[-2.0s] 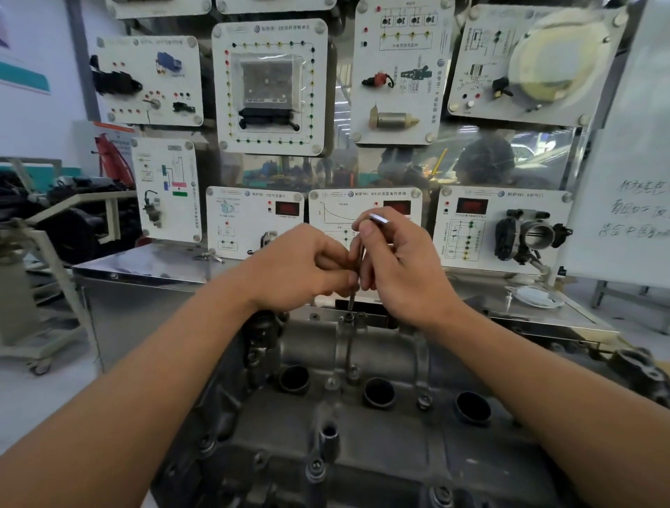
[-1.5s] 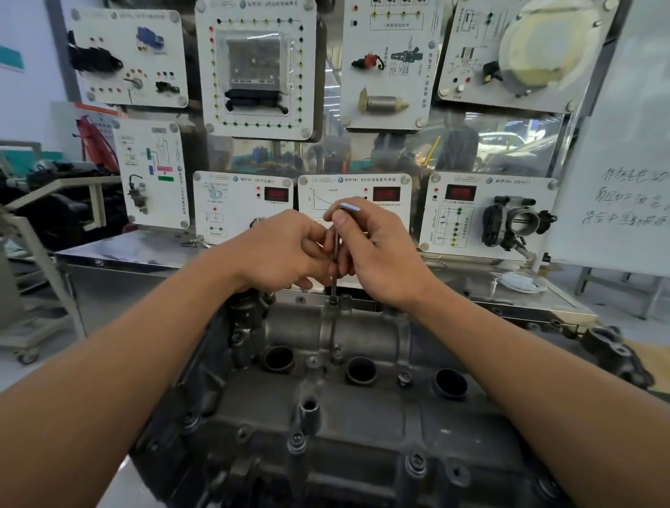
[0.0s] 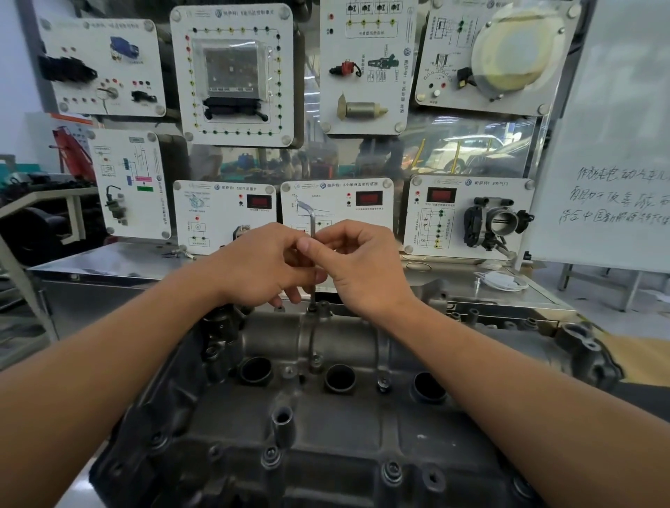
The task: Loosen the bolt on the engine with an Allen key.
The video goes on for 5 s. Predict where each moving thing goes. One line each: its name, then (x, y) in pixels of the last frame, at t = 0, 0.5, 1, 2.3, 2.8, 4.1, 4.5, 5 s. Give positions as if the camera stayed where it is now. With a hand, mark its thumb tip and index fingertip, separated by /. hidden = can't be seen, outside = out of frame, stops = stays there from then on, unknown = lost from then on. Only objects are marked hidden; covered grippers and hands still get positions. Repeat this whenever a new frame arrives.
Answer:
right hand: (301, 242)/(312, 245) (312, 238)/(309, 246) (305, 245)/(313, 247) (303, 242)/(312, 250) (302, 239)/(305, 246) (300, 242)/(313, 251) (313, 235)/(306, 248) (304, 239)/(316, 251)

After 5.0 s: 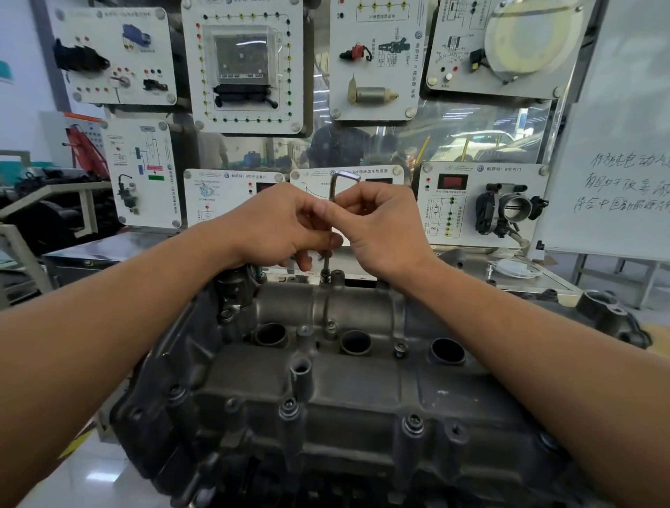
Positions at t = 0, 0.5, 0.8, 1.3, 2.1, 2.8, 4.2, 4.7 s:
left hand: (340, 243)/(344, 239) (337, 239)/(338, 243) (344, 243)/(346, 238) (332, 238)/(336, 242) (333, 241)/(338, 245) (328, 243)/(333, 248) (333, 241)/(345, 241) (331, 238)/(337, 243)
right hand: (318, 207)/(330, 218) (325, 198)/(318, 214) (316, 206)/(328, 215) (330, 201)/(320, 221) (328, 199)/(323, 226) (328, 202)/(329, 232) (312, 203)/(325, 217) (324, 198)/(324, 223)

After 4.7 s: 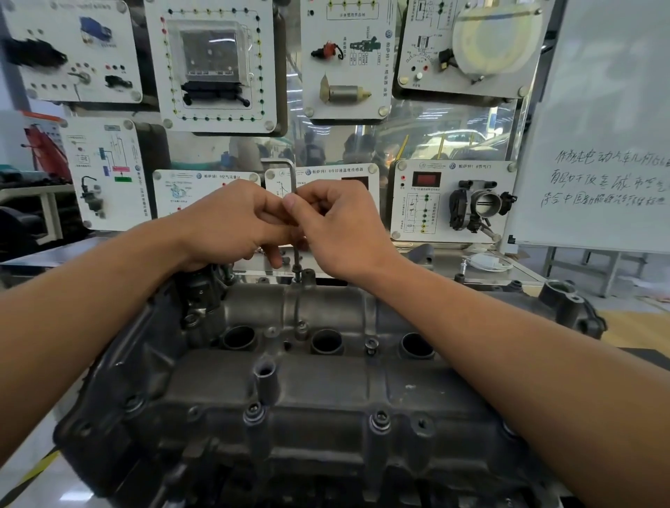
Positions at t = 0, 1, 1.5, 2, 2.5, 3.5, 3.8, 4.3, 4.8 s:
silver L-shaped Allen key: (294, 207) (298, 206) (296, 203) (301, 206) (297, 205) (378, 216) (375, 216) (380, 217) (367, 219)
left hand: (300, 236)/(307, 241) (301, 238)/(309, 241) (308, 246)/(307, 251) (314, 250)/(307, 250) (304, 267)/(304, 262) (369, 258)/(372, 250) (377, 258)/(384, 257) (383, 256)/(381, 256) (380, 253)/(364, 262)
right hand: (291, 196)/(293, 221) (300, 196)/(301, 227) (291, 196)/(294, 221) (289, 195)/(303, 225) (297, 184)/(287, 204) (374, 200)/(381, 232) (371, 206)/(376, 235) (373, 174)/(378, 176) (356, 186)/(343, 183)

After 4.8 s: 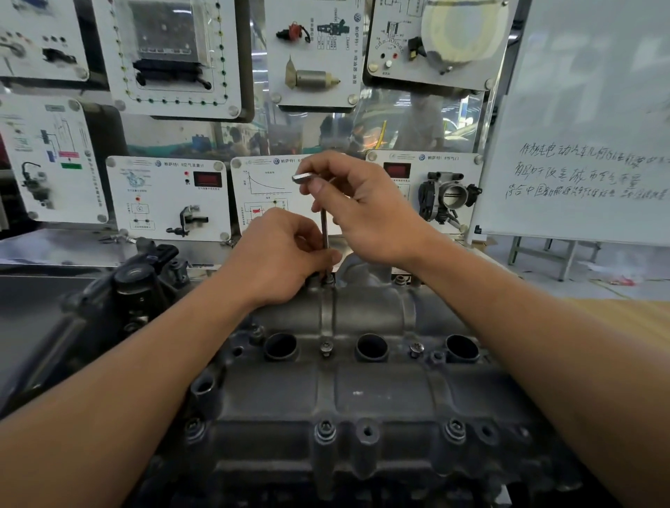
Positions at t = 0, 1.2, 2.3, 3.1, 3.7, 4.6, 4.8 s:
silver L-shaped Allen key: (323, 218) (325, 213) (336, 217) (331, 215) (324, 213) (327, 211) (336, 208)
left hand: (339, 251)/(322, 262) (337, 249)/(340, 255) (343, 241)/(338, 252) (337, 240)/(339, 245) (341, 239)/(330, 245) (342, 243)/(325, 249) (345, 245)/(330, 250)
right hand: (311, 184)/(296, 181) (322, 156)/(317, 172) (324, 155)/(317, 168) (321, 149)/(318, 165) (331, 152)/(313, 165) (318, 154)/(302, 169) (342, 143)/(324, 164)

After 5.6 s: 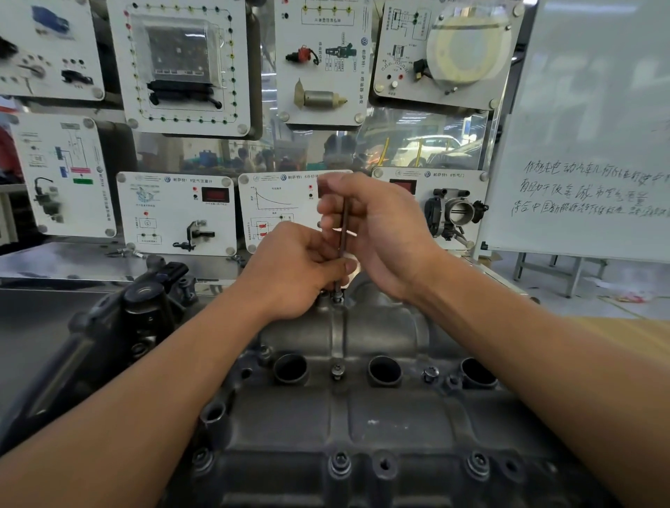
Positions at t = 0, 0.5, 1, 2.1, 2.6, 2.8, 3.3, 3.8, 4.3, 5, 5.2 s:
left hand: (351, 264)/(343, 270) (353, 272)/(342, 273) (356, 268)/(336, 275) (347, 265)/(338, 269) (350, 264)/(334, 283) (351, 265)/(331, 280) (353, 268)/(349, 269) (348, 258)/(349, 274) (346, 268)/(335, 274) (352, 265)/(346, 274) (352, 268)/(340, 287)
right hand: (324, 184)/(316, 190) (335, 167)/(326, 179) (334, 174)/(325, 181) (338, 172)/(325, 193) (329, 164)/(305, 185) (317, 162)/(325, 198) (343, 159)/(328, 178) (315, 169)/(336, 194) (329, 161)/(320, 180) (354, 160)/(339, 179) (330, 161)/(326, 178)

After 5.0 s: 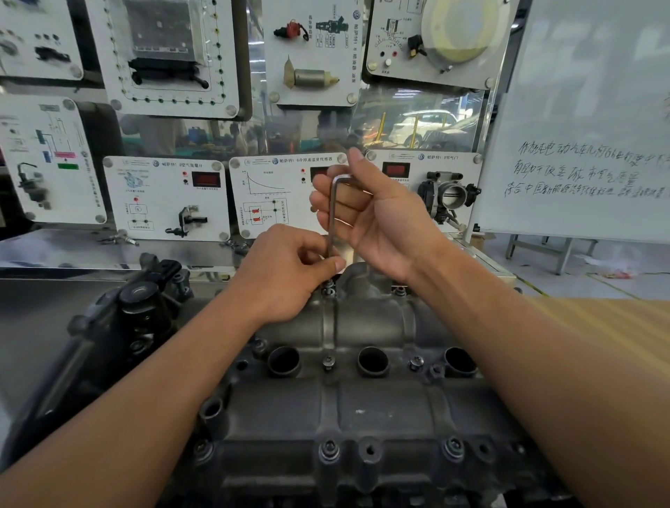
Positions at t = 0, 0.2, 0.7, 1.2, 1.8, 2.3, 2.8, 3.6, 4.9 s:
silver L-shaped Allen key: (332, 218) (337, 220) (322, 219) (337, 220) (423, 237) (412, 232) (416, 232) (411, 231) (410, 232)
left hand: (342, 259)/(337, 267) (342, 262)/(331, 280) (342, 255)/(316, 270) (338, 282)/(345, 276) (348, 268)/(339, 282) (327, 216)/(326, 268) (358, 249)/(372, 240) (403, 270)/(412, 261) (410, 265)/(425, 239)
right hand: (343, 156)/(328, 175) (319, 157)/(315, 174) (300, 221)/(304, 217) (335, 207)/(332, 229) (426, 204)/(421, 230) (412, 221)/(410, 244) (415, 222)/(415, 247) (403, 231)/(410, 235) (405, 227)/(411, 251)

